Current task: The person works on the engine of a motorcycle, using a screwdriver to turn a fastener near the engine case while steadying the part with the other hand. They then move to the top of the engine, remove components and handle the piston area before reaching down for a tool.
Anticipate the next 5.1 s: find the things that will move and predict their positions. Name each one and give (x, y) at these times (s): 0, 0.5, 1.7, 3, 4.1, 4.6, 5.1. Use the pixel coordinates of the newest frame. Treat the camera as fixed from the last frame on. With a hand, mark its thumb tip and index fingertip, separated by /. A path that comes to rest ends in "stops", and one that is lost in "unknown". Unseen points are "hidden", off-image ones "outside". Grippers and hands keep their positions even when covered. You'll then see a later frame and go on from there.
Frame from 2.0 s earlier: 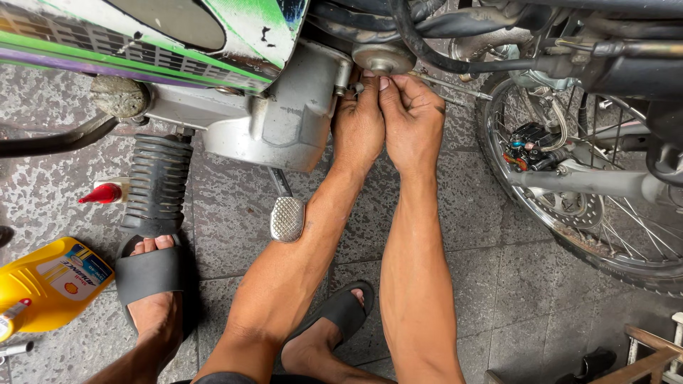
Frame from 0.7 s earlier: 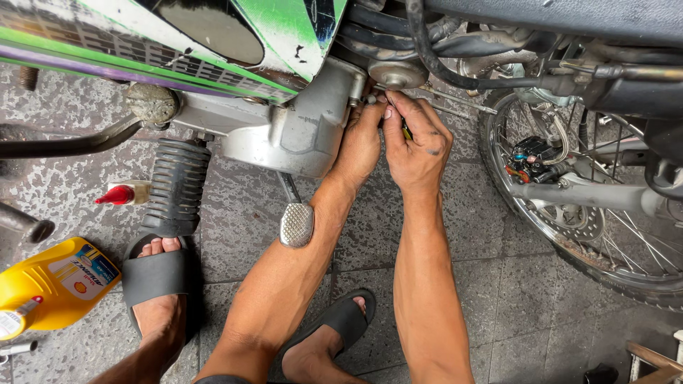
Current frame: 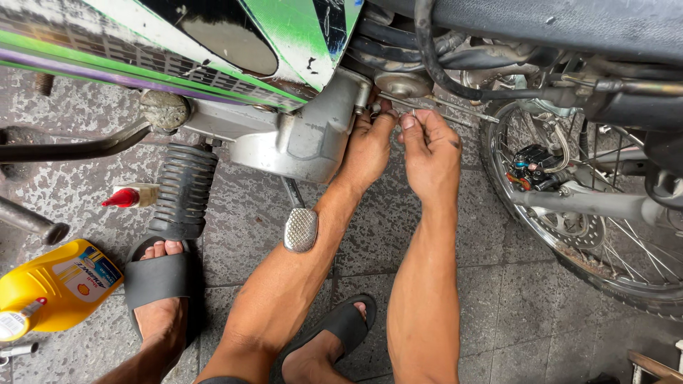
small yellow and black screwdriver: (412, 115) (426, 132) (414, 113) (401, 111) (402, 103) (403, 98) hidden
left hand: (390, 109)/(390, 100) (393, 112)/(393, 109) (383, 94)/(399, 113) (386, 91)/(394, 90) (392, 93)/(395, 88) (397, 93)/(396, 86) (398, 93)/(403, 90)
right hand: (406, 118)/(401, 118) (410, 122)/(408, 124) (398, 99)/(399, 98) (405, 115)/(401, 101) (405, 106)/(401, 100) (408, 100)/(405, 91) (409, 101)/(401, 94)

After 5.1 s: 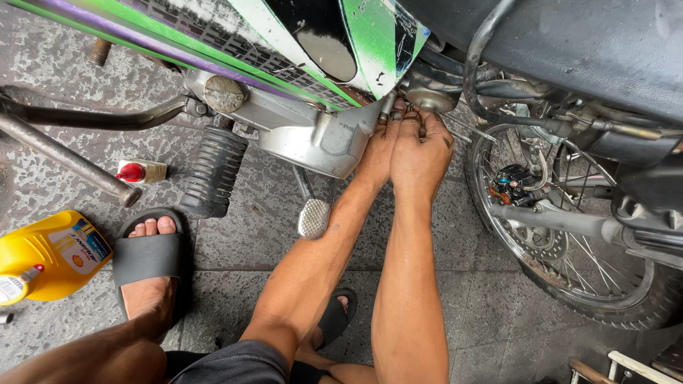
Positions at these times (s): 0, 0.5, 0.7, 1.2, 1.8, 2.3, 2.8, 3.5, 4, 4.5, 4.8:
left hand: (403, 105)/(405, 102) (397, 105)/(399, 101) (397, 105)/(405, 103) (403, 105)/(408, 105) (403, 99)/(395, 103) (400, 98)/(396, 103) (395, 102)/(402, 99) (396, 100)/(395, 101) (400, 102)/(397, 106) (402, 107)/(407, 119) (402, 115)/(403, 126)
right hand: (414, 113)/(407, 106) (414, 109)/(401, 112) (413, 110)/(399, 118) (418, 108)/(404, 109) (413, 110)/(402, 109) (412, 106)/(400, 100) (411, 109)/(396, 107) (413, 108)/(400, 103) (412, 107)/(398, 104) (414, 116)/(408, 134) (412, 125)/(407, 144)

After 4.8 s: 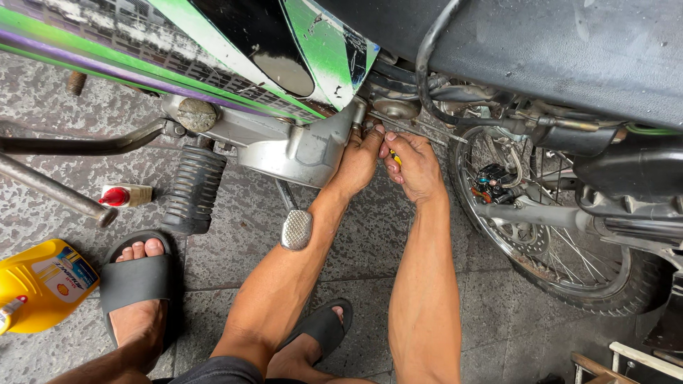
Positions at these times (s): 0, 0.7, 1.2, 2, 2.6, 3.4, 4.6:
small yellow and black screwdriver: (395, 157) (399, 143) (392, 149) (382, 150) (389, 153) (380, 125) (382, 121)
left hand: (380, 127)/(382, 136) (379, 125)/(381, 120) (369, 115)/(384, 132) (370, 111)/(384, 130) (371, 112)/(373, 120) stops
right hand: (390, 135)/(387, 154) (387, 138)/(386, 137) (388, 129)/(389, 129) (383, 117)/(386, 118) (402, 134)/(384, 122) (385, 128)/(380, 120) (384, 124)/(380, 117)

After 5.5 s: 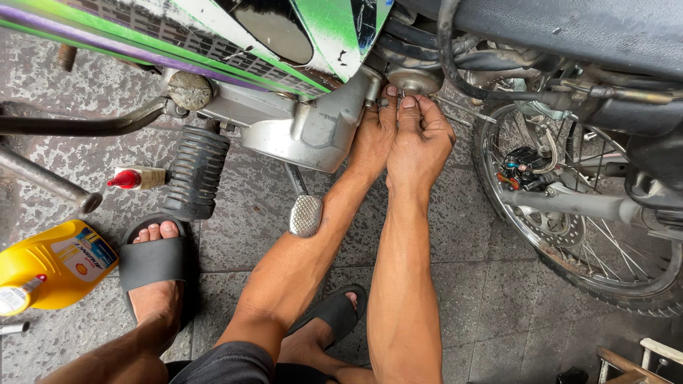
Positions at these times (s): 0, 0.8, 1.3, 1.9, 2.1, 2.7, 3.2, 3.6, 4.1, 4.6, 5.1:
small yellow and black screwdriver: (402, 98) (407, 100) (407, 97) (408, 97) (408, 98) (408, 95) (405, 95) (405, 94) (405, 93) (405, 92) (405, 121)
left hand: (397, 94)/(392, 97) (400, 90)/(399, 90) (402, 90)/(397, 86) (403, 91)/(400, 87) (401, 91)/(400, 91) (401, 88)/(399, 96) (397, 86)/(386, 86) (398, 87)/(391, 82) (398, 86)/(395, 78) (399, 90)/(402, 99) (396, 96)/(396, 98)
right hand: (409, 99)/(402, 95) (409, 106)/(411, 93) (410, 105)/(409, 94) (410, 105)/(409, 93) (410, 107)/(410, 95) (409, 103)/(409, 91) (406, 103)/(406, 92) (406, 103)/(407, 92) (407, 99)/(407, 93) (404, 97)/(399, 92) (418, 109)/(402, 108)

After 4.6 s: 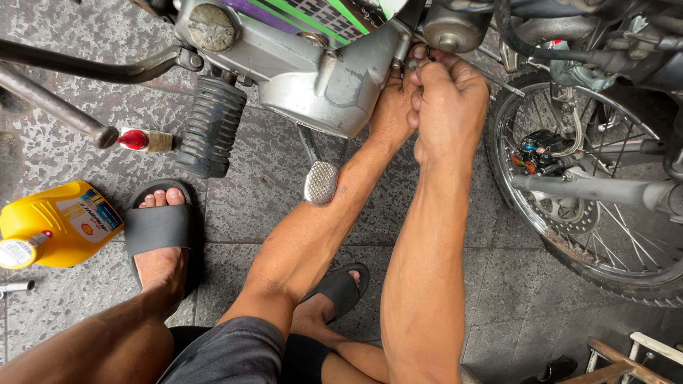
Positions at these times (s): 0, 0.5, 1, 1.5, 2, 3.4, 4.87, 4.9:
small yellow and black screwdriver: (430, 58) (428, 88) (424, 82) (427, 75) (428, 86) hidden (424, 69) (424, 66)
left hand: (420, 59)/(421, 71) (416, 65)/(414, 69) (425, 69)/(416, 68) (428, 77)/(423, 50) (421, 59)/(420, 66) (417, 53)/(404, 61) (416, 50)/(403, 54) (416, 50)/(403, 53)
right hand: (429, 62)/(423, 57) (443, 76)/(425, 75) (439, 67)/(430, 63) (445, 61)/(427, 61) (444, 68)/(431, 63) (427, 84)/(410, 78) (431, 72)/(414, 75) (431, 70)/(413, 76)

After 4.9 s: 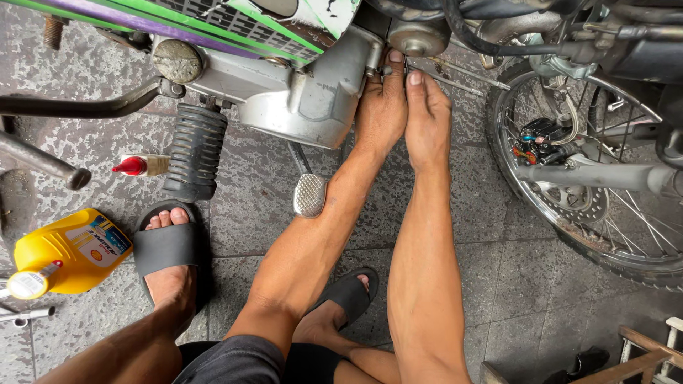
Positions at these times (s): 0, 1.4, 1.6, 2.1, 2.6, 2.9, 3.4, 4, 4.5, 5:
small yellow and black screwdriver: (408, 68) hidden hidden (415, 72) (424, 88) (421, 84) (418, 87) (410, 85) (403, 83) (397, 71)
left hand: (398, 54)/(388, 57) (396, 55)/(395, 58) (395, 58)/(394, 63) (394, 58)/(392, 56) (392, 58)/(397, 58) (392, 56)/(398, 66) (392, 58)/(402, 65) (391, 58)/(401, 63) (391, 61)/(402, 75) (387, 56)/(393, 60)
right hand: (415, 72)/(399, 79) (409, 61)/(393, 92) (409, 66)/(390, 89) (416, 77)/(409, 78) (409, 70)/(414, 64) (408, 64)/(417, 59) (406, 65)/(397, 71) (405, 66)/(397, 72) (406, 88)/(401, 79) (402, 75)/(392, 69)

